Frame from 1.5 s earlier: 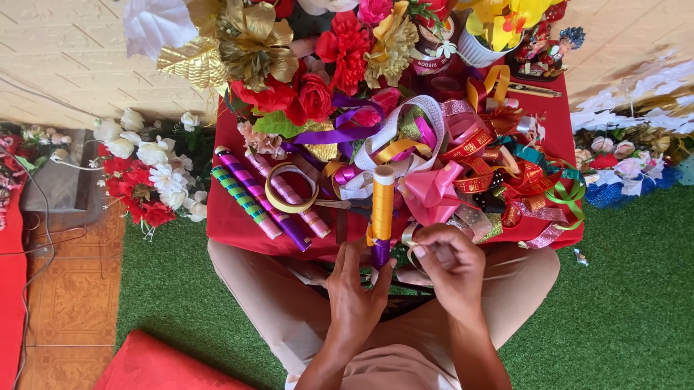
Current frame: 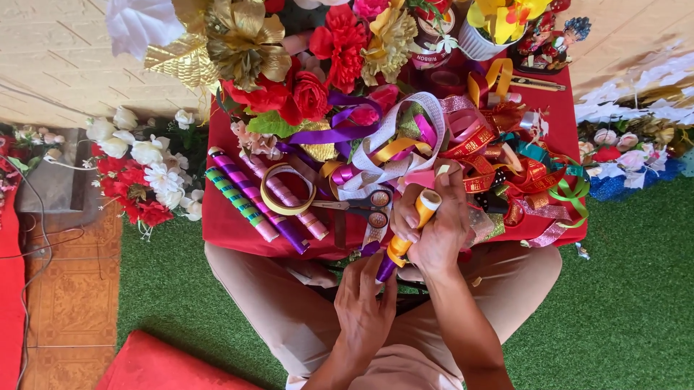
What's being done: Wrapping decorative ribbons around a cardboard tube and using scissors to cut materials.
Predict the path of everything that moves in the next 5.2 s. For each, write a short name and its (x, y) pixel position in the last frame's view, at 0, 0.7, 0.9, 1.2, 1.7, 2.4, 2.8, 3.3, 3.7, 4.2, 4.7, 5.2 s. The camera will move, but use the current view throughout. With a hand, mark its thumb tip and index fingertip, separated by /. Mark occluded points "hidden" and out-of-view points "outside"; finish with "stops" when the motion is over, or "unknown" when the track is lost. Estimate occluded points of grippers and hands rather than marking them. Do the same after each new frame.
cardboard tube wrapped in yellow ribbon: (406, 238) (399, 266) (394, 266) (388, 267) (368, 271) (375, 274) (378, 277) (382, 274) (383, 272) (382, 275) (377, 270) (372, 264)
purple satin ribbon: (386, 269) (386, 297) (386, 299) (388, 302) (384, 309) (392, 310) (394, 311) (402, 308) (408, 304) (408, 307) (405, 299) (400, 290)
left hand: (391, 269)/(381, 253) (389, 269)/(397, 260) (394, 275)/(396, 261) (396, 281)/(395, 262) (375, 278)/(376, 259) (381, 280)/(381, 265) (384, 282)/(384, 268) (386, 281)/(386, 270) (385, 281)/(388, 270) (389, 283)/(391, 266) (381, 280)/(382, 259) (376, 273)/(378, 250)
right hand: (442, 178)/(431, 180) (415, 187)/(408, 195) (407, 189)/(395, 184) (394, 192)/(383, 185) (398, 220)/(396, 220) (388, 286)/(394, 288) (388, 287)/(391, 287) (392, 282)/(400, 282) (392, 281)/(402, 277) (396, 279)/(403, 278) (391, 279)/(396, 278) (383, 268)/(388, 267)

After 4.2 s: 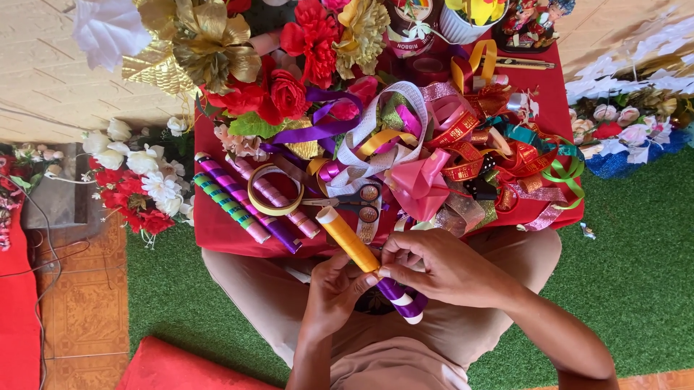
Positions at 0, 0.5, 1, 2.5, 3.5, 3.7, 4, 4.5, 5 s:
cardboard tube wrapped in yellow ribbon: (372, 269) (366, 264) (361, 258) (357, 257) (355, 265) (362, 272) (365, 275) (351, 263) (329, 257)
purple satin ribbon: (399, 299) (395, 291) (390, 283) (375, 275) (380, 277) (395, 297) (399, 303) (388, 280) (370, 272)
left hand: (379, 276)/(381, 259) (372, 273)/(372, 252) (365, 267)/(367, 243) (362, 266)/(365, 243) (361, 273)/(362, 258) (364, 279)/(367, 259) (365, 282)/(371, 263) (352, 270)/(352, 254) (324, 265)/(323, 245)
right hand: (385, 271)/(392, 271) (379, 273)/(384, 271) (371, 261)/(377, 260) (373, 261)/(345, 247) (372, 260)/(367, 276) (374, 269)/(384, 285) (378, 280)/(384, 290) (385, 297)/(393, 256) (385, 320)/(393, 295)

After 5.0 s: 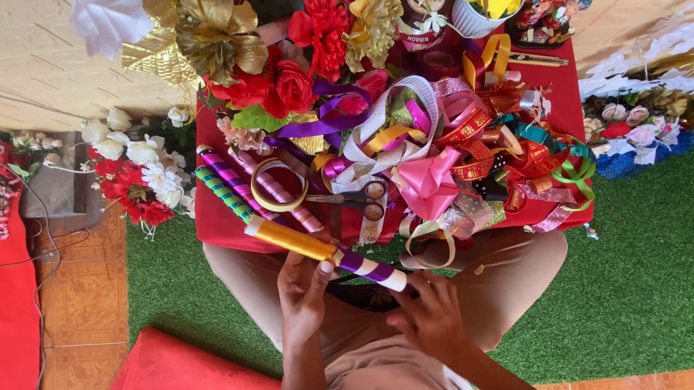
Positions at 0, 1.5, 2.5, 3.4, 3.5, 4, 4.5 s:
cardboard tube wrapped in yellow ribbon: (332, 255) (344, 266) (377, 300) (375, 294) stops
purple satin ribbon: (374, 271) (385, 306) hidden (389, 310) (389, 310) (388, 312) (398, 299)
left hand: (328, 263)/(327, 243) (345, 275)/(345, 257) (382, 312)/(387, 290) (378, 303)/(382, 284) stops
right hand: (388, 319)/(396, 294) (380, 350)/(405, 321) (381, 317)/(380, 301) (392, 299)/(376, 308) (391, 299)/(378, 306) (384, 304)/(381, 308) (384, 302)/(384, 308)

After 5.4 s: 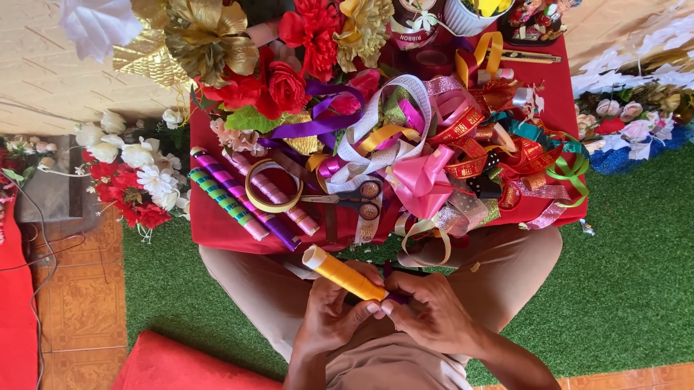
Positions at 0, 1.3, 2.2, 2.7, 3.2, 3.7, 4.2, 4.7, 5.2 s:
right hand: (380, 302)/(388, 308) (392, 305)/(403, 301) (392, 284)/(382, 274) (378, 303)/(389, 290) (385, 291)/(391, 288) (384, 299)/(396, 286) (385, 298)/(390, 285) (380, 297)/(389, 285) (395, 310)/(404, 304)

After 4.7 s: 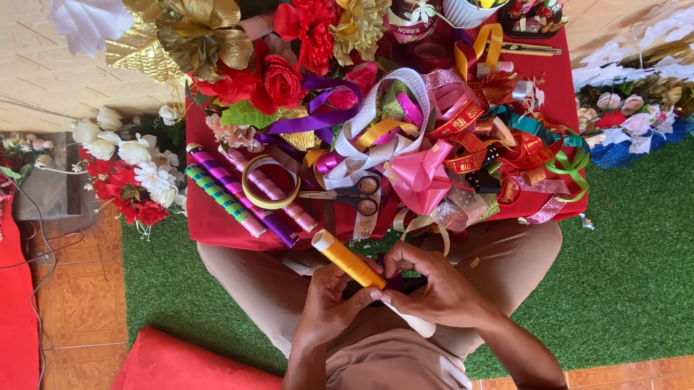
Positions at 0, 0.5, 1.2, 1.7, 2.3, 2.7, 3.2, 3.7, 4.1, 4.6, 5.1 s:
cardboard tube wrapped in yellow ribbon: (374, 283) (373, 294) (371, 294) (369, 281) (359, 268) (358, 267) (357, 264) (359, 265) (361, 267) (367, 273) (363, 263)
purple satin ribbon: (398, 284) (404, 295) (389, 300) (393, 286) (408, 291) (403, 283) hidden hidden hidden (419, 294) (418, 291)
left hand: (380, 291)/(379, 273) (377, 301)/(378, 289) (374, 302)/(373, 281) (372, 287)/(371, 274) (370, 276)/(365, 262) (375, 274)/(368, 263) (376, 277)/(369, 261) (364, 275)/(373, 263) (373, 277)/(376, 267) (370, 276)/(374, 265) (370, 268)/(371, 254)
right hand: (379, 293)/(388, 280) (394, 305)/(403, 299) (392, 290)/(393, 292) (402, 280)/(401, 280) (376, 300)/(379, 269) (369, 294)/(383, 272) (371, 291)/(371, 271) (376, 290)/(374, 266) (377, 293)/(382, 269) (383, 311)/(394, 271) (383, 287)/(384, 253)

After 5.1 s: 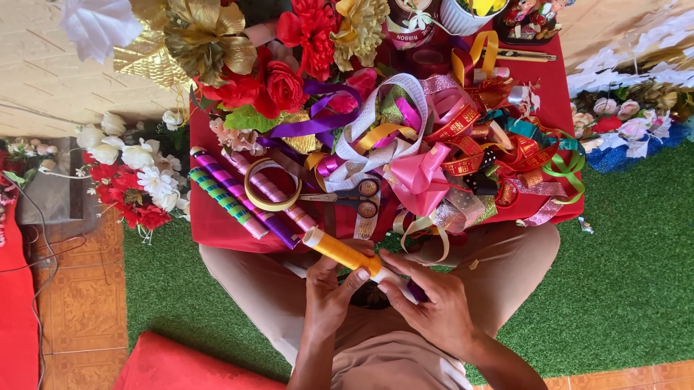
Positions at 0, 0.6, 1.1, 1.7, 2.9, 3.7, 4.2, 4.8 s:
cardboard tube wrapped in yellow ribbon: (363, 264) (364, 265) (372, 277) (359, 277) (359, 269) (356, 270) (358, 264) (360, 258)
purple satin ribbon: (418, 291) (412, 267) (418, 289) (428, 281) (431, 277) (421, 281) (415, 279) (418, 287)
left hand: (370, 269)/(371, 255) (372, 267)/(371, 257) (384, 276)/(375, 265) (357, 265)/(368, 253) (367, 287)/(358, 248) (367, 288)/(360, 261) (350, 274)/(365, 253) (353, 265)/(369, 259)
right hand: (383, 288)/(384, 254) (384, 292)/(389, 294) (388, 296)/(397, 290) (392, 289)/(400, 291) (401, 277)/(411, 280) (390, 278)/(398, 282) (384, 278)/(395, 283) (384, 287)/(397, 292)

